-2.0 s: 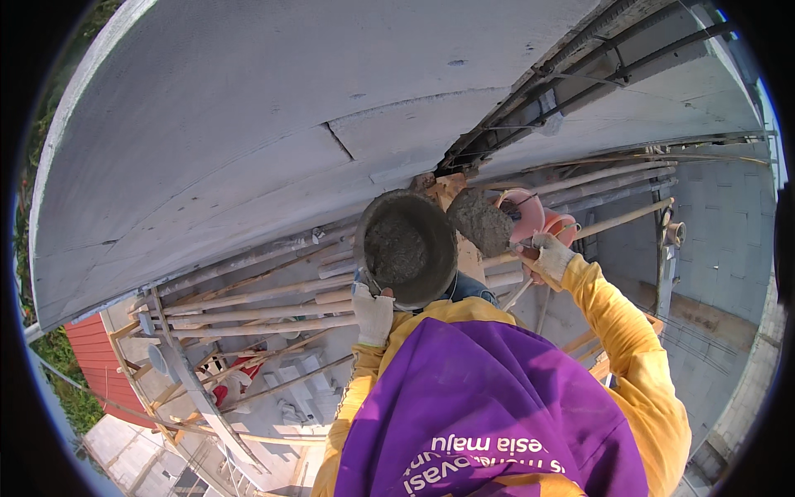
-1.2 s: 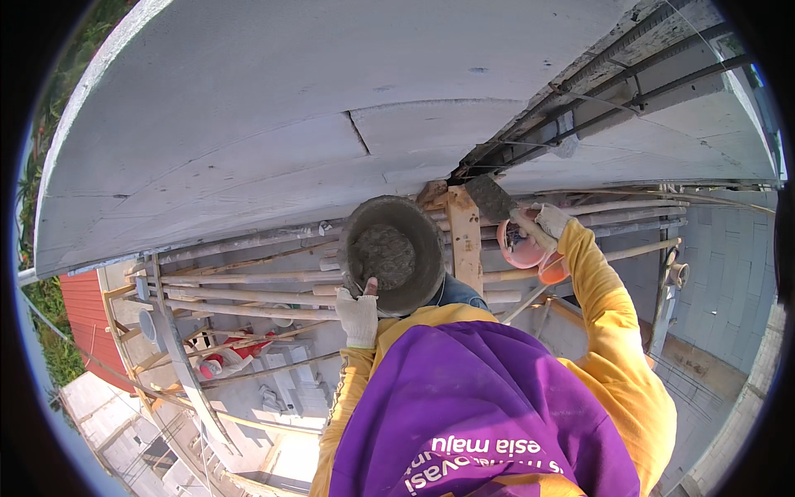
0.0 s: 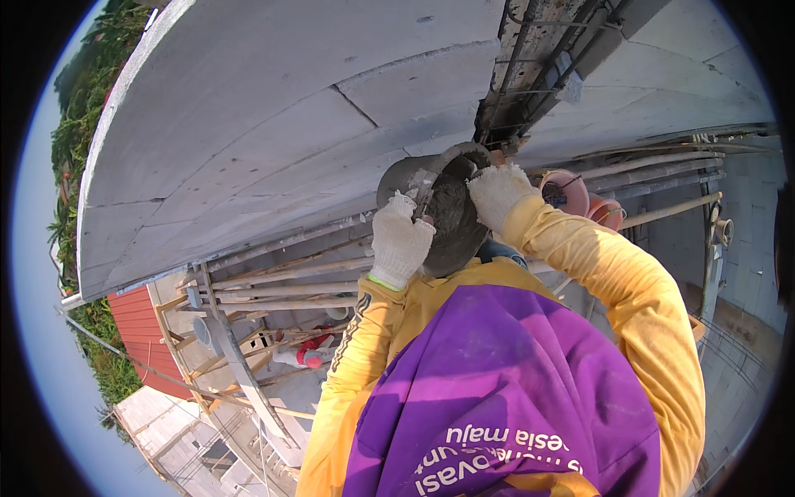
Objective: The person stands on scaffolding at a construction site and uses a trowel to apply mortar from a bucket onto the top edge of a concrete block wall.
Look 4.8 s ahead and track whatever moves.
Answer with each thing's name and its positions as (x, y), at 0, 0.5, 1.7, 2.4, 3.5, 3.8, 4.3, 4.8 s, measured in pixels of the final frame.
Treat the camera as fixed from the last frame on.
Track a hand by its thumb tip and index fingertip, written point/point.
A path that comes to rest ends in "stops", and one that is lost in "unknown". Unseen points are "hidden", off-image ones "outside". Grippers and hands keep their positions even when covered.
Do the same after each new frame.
black mortar bucket: (441, 207) (427, 214) (399, 232) (397, 228) (429, 194) (428, 209) (419, 193) (421, 203)
trowel with wooden handle: (466, 174) (454, 230) (530, 181) (528, 168) (465, 167) (455, 227) (419, 221) (474, 214)
left hand: (419, 216)/(414, 202) (415, 234)/(406, 214) (366, 262)/(362, 252) (363, 261)/(359, 251) (409, 203)/(407, 179) (415, 217)/(415, 190) (379, 206)/(375, 185) (379, 213)/(380, 195)
right hand: (487, 204)/(488, 194) (467, 234)/(471, 232) (543, 192)/(544, 200) (550, 173)/(544, 184) (476, 212)/(481, 199) (468, 237)/(470, 235) (437, 240)/(436, 239) (496, 244)/(493, 257)

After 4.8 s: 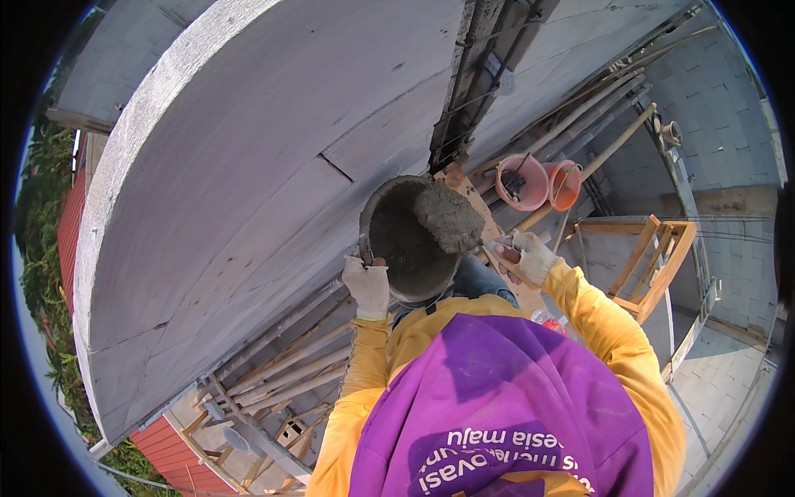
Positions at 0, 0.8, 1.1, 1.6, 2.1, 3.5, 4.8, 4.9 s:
black mortar bucket: (411, 239) (371, 282) (408, 241) (430, 221) (441, 226) (395, 268) (429, 223) (431, 217)
trowel with wooden handle: (465, 229) (453, 164) (494, 188) (432, 232) (466, 202) (473, 164) (439, 209) (448, 196)
left hand: (377, 263)/(371, 247) (355, 314)/(347, 304) (376, 272)/(368, 261) (396, 235)/(387, 221) (420, 235)/(412, 209) (371, 293)/(366, 284) (400, 248)/(392, 248) (407, 242)/(397, 242)
right hand: (496, 245)/(496, 258) (465, 164)/(470, 170) (532, 211)/(517, 200) (469, 262)/(463, 254) (484, 238)/(486, 226) (485, 173)/(491, 183) (479, 248)/(473, 238) (482, 244)/(474, 231)

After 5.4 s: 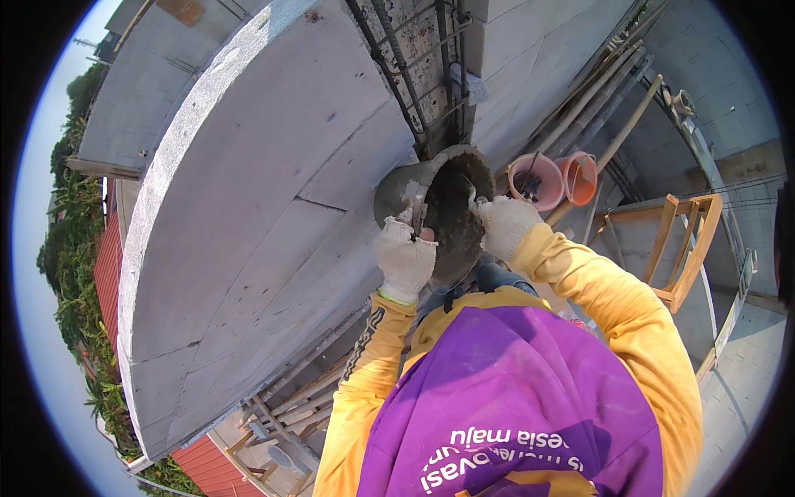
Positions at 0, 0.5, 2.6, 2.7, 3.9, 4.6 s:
black mortar bucket: (441, 210) (454, 208) (395, 267) (396, 267) (430, 231) (441, 228)
trowel with wooden handle: (467, 190) (463, 255) (402, 276) (394, 271) (443, 234) (445, 264)
left hand: (428, 236)/(420, 214) (443, 241)/(439, 211) (368, 290)/(358, 279) (370, 289)/(359, 277) (402, 259)/(392, 236) (404, 249)/(397, 226)
right hand: (492, 233)/(482, 204) (474, 257)/(473, 272) (445, 275)/(441, 270) (438, 267)/(427, 260) (491, 274)/(484, 250) (485, 282)/(475, 280)

